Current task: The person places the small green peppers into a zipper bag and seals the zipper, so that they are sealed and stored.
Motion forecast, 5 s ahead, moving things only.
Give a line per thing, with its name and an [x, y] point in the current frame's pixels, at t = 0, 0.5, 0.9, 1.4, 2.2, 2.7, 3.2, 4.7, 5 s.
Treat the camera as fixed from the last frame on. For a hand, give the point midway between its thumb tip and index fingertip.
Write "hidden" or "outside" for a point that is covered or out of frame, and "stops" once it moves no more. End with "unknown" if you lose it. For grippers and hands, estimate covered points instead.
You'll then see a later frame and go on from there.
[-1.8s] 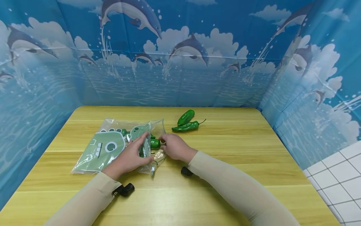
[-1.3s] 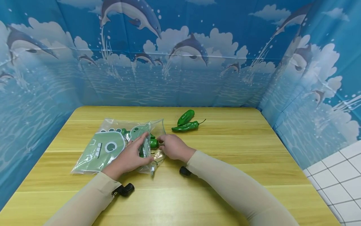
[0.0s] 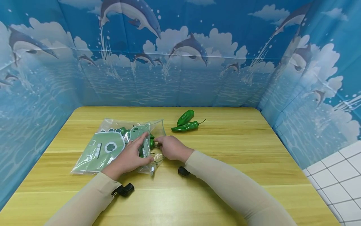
right hand: [162, 143] [161, 144] [160, 144] [161, 144] [167, 143] [165, 146] [175, 127] [192, 129] [193, 131]

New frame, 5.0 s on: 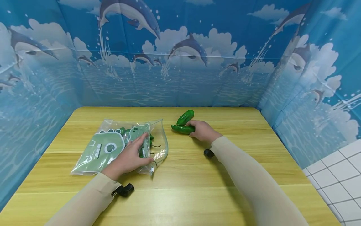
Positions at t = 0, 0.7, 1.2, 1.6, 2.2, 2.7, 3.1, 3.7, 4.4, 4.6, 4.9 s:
small green pepper: [184, 130] [185, 130] [185, 130] [185, 130] [185, 130] [185, 130] [185, 130] [185, 130] [186, 131] [184, 130] [176, 134]

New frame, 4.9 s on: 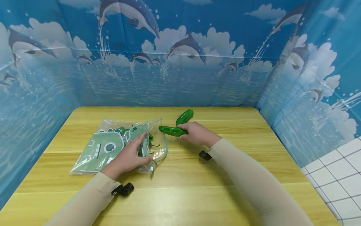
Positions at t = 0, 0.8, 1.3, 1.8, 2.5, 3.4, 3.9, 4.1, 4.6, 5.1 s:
small green pepper: [174, 131] [164, 147] [162, 145] [158, 146] [156, 146] [155, 145] stops
right hand: [183, 132] [174, 147] [171, 146] [168, 146] [167, 148] [164, 147] [163, 147] [163, 146] [162, 143] [164, 143]

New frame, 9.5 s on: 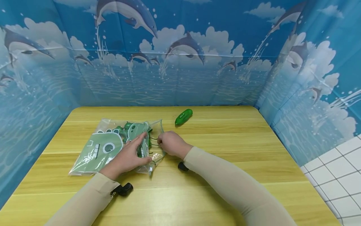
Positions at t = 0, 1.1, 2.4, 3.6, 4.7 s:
right hand: [164, 144] [163, 144] [170, 129] [185, 116] [185, 119]

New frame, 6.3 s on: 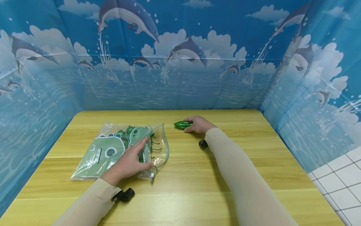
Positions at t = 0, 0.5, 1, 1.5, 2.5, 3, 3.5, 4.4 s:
small green pepper: [183, 125] [184, 125] [183, 124] [183, 124] [183, 124] [184, 124] [184, 123] [172, 135]
right hand: [189, 125] [189, 125] [189, 125] [189, 124] [189, 124] [189, 124] [189, 123] [176, 136]

